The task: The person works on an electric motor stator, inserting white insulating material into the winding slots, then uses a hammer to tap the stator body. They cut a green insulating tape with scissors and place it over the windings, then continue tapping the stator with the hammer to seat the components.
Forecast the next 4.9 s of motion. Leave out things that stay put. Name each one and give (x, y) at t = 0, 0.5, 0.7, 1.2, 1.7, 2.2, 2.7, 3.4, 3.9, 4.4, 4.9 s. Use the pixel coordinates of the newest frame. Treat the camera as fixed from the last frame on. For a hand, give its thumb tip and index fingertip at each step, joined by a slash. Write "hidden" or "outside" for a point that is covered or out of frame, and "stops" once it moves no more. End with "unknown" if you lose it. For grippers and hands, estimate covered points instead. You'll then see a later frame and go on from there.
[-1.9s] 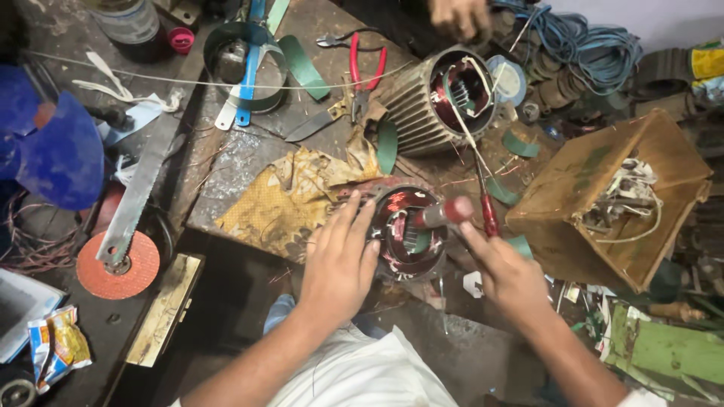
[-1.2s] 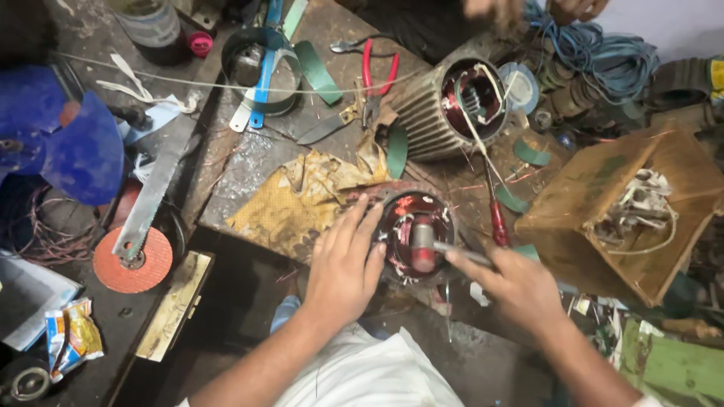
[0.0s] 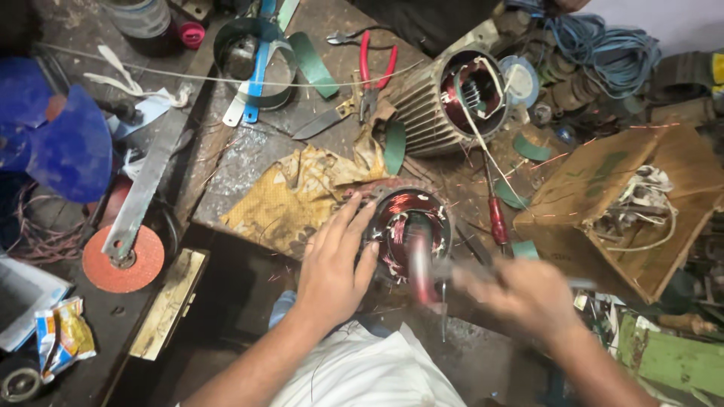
red-tipped mallet with metal handle: (462, 272) (515, 244) (458, 262) (491, 244) (666, 198) (467, 263) (450, 278) (459, 280) (461, 237) (483, 209) (491, 209)
left hand: (375, 247)/(368, 204) (376, 250)/(369, 206) (379, 251)/(372, 207) (379, 254)/(372, 211) (378, 255)/(372, 211) (378, 250)/(374, 207) (375, 247)/(372, 206) (371, 246)/(367, 205) (370, 242)/(360, 205) (388, 272)/(404, 249) (379, 273)/(397, 250)
right hand: (470, 294)/(489, 282) (541, 281)/(512, 231) (495, 306)/(477, 266) (539, 286)/(521, 243) (557, 308)/(534, 253) (559, 334)/(502, 280) (530, 342)/(478, 298) (502, 289)/(476, 282) (517, 261)/(471, 247) (572, 239)/(502, 209) (571, 235)/(520, 209)

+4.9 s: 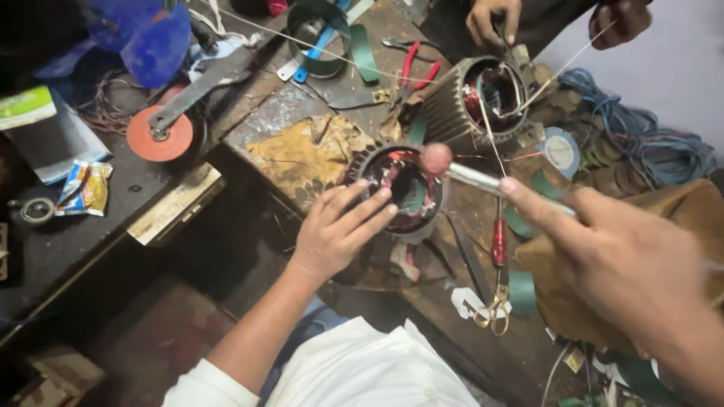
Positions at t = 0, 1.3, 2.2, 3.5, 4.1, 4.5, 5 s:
red-tipped mallet with metal handle: (484, 182) (525, 318) (378, 267) (455, 293) (442, 285) (427, 278) (424, 298)
small motor stator with copper windings: (398, 190) (411, 201) (401, 204) (401, 209) (406, 208) (400, 207) (396, 213)
left hand: (368, 224)/(390, 203) (394, 187)/(410, 157) (367, 224)/(391, 159) (364, 227)/(387, 162) (368, 229)/(387, 163) (370, 228)/(377, 203) (365, 230)/(365, 217)
right hand: (557, 222)/(511, 184) (489, 390)/(517, 351) (371, 334)/(386, 310) (435, 359)/(450, 330) (420, 315)/(435, 287) (421, 334)/(429, 304) (442, 363)/(451, 328)

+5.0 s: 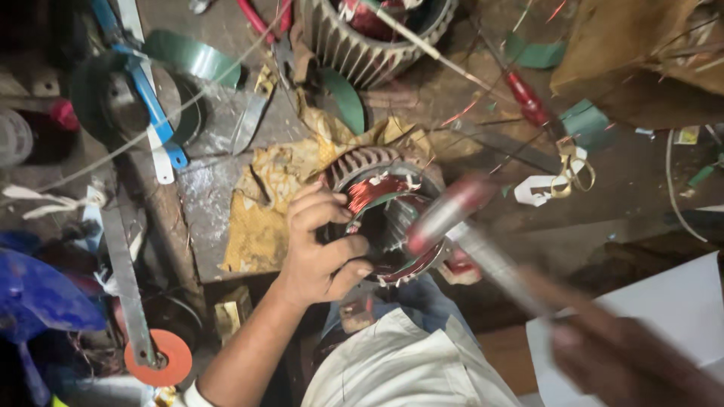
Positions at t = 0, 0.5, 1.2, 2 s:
red-tipped mallet with metal handle: (484, 254) (465, 245) (468, 256) (458, 289)
left hand: (376, 271)/(363, 249) (380, 285)/(370, 254) (373, 284)/(368, 248) (363, 288)/(372, 248)
right hand: (552, 320)/(534, 262) (533, 321)/(511, 275) (546, 341)/(524, 285) (526, 341)/(514, 306)

